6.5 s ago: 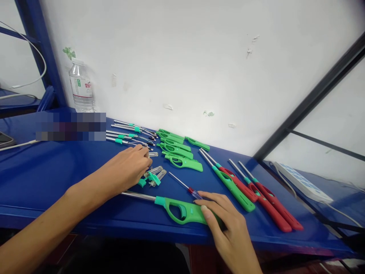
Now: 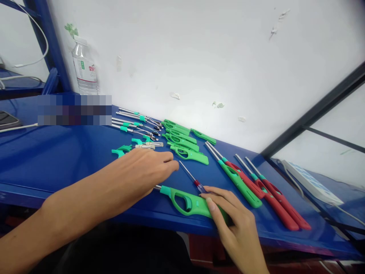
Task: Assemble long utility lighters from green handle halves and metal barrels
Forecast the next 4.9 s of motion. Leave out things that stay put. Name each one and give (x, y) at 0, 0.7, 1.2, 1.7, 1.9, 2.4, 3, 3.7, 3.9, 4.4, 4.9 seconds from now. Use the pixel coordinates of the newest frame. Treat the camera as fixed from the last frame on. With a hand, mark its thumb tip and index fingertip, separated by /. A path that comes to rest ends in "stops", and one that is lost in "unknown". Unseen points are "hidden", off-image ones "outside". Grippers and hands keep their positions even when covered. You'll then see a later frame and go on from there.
small screwdriver with red and clear handle: (196, 183) (196, 183) (200, 185) (203, 182) (203, 182) (203, 182) (203, 183) (210, 184) stops
left hand: (148, 171)/(172, 173) (151, 170)/(171, 176) (163, 182)/(176, 192) (166, 189)/(181, 198) (166, 198)/(187, 203) (162, 205)/(186, 201) (164, 199)/(186, 202) (165, 201)/(185, 204) (173, 204)/(187, 205) (165, 205)/(186, 205) (172, 200)/(188, 202)
right hand: (210, 202)/(199, 197) (210, 201)/(200, 199) (215, 195)/(204, 198) (214, 192)/(206, 192) (214, 192)/(206, 191) (214, 191)/(206, 191) (217, 190)/(206, 192) (224, 192)/(213, 193) (223, 193)/(213, 193) (221, 195)/(213, 192) (220, 196)/(213, 192)

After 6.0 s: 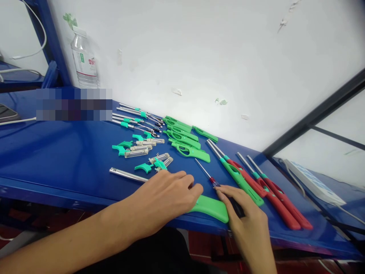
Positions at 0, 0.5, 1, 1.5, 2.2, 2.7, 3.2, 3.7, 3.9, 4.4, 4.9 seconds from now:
green utility lighter with metal barrel: (177, 196) (177, 196) (177, 196) (177, 196) (178, 199) (176, 188) stops
small screwdriver with red and clear handle: (212, 180) (214, 182) (236, 187) (233, 191) (212, 183) (212, 183) (239, 184) (248, 195) (244, 195) (244, 196) (247, 198)
left hand: (170, 196)/(189, 198) (171, 188)/(189, 191) (171, 173)/(190, 177) (173, 175)/(183, 183) (171, 193)/(176, 206) (162, 186)/(175, 194) (173, 174)/(187, 179) (189, 182)/(197, 190) (186, 182)/(197, 192) (183, 186)/(195, 196) (183, 187)/(198, 199)
right hand: (222, 194)/(216, 189) (222, 192)/(219, 190) (257, 193)/(255, 190) (254, 194)/(251, 191) (215, 205)/(205, 203) (222, 185)/(216, 182) (246, 186)/(244, 181) (262, 193)/(260, 197) (259, 193)/(257, 198) (257, 194)/(257, 197) (261, 197)/(263, 199)

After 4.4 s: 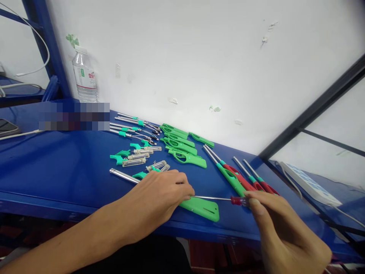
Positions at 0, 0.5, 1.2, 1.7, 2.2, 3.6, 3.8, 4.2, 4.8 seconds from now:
green utility lighter with metal barrel: (173, 196) (173, 196) (173, 196) (173, 196) (173, 196) (175, 192) (166, 199) (155, 195) (155, 196)
small screwdriver with red and clear handle: (236, 201) (238, 203) (261, 207) (250, 200) (250, 194) (240, 197) (236, 198) (222, 184) (223, 184)
left hand: (179, 193)/(190, 203) (179, 194)/(193, 206) (204, 199)/(217, 203) (215, 206)/(229, 205) (213, 206)/(231, 204) (216, 217)/(218, 216) (204, 217)/(207, 211) (193, 206)/(199, 201) (194, 207)/(199, 200)
right hand: (248, 199)/(248, 202) (252, 201)/(253, 204) (279, 201)/(284, 200) (255, 192)/(256, 186) (256, 187)/(255, 173) (241, 187)/(237, 177) (234, 188)/(231, 180) (227, 177)/(226, 156) (223, 176)/(231, 162)

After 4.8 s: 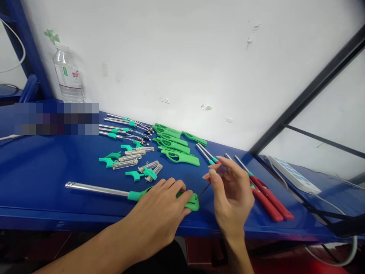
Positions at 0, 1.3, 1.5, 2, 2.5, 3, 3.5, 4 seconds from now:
right hand: (213, 173)/(219, 159) (214, 175)/(218, 164) (220, 175)/(218, 160) (218, 175)/(218, 162) (215, 175)/(219, 164) (217, 177)/(218, 162) (213, 177)/(215, 161) (205, 178)/(213, 159)

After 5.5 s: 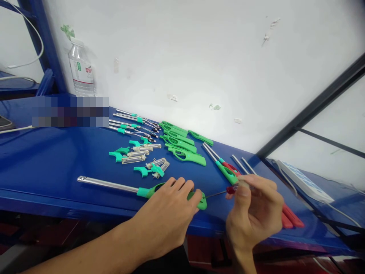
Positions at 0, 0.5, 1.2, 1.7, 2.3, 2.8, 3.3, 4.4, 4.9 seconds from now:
small screwdriver with red and clear handle: (230, 190) (233, 187) (204, 174) (205, 174) (193, 177) (192, 178) stops
right hand: (240, 182)/(242, 181) (245, 180)/(252, 180) (216, 173)/(211, 171) (215, 171)/(212, 169) (199, 178)/(196, 178) (200, 178)/(196, 180) stops

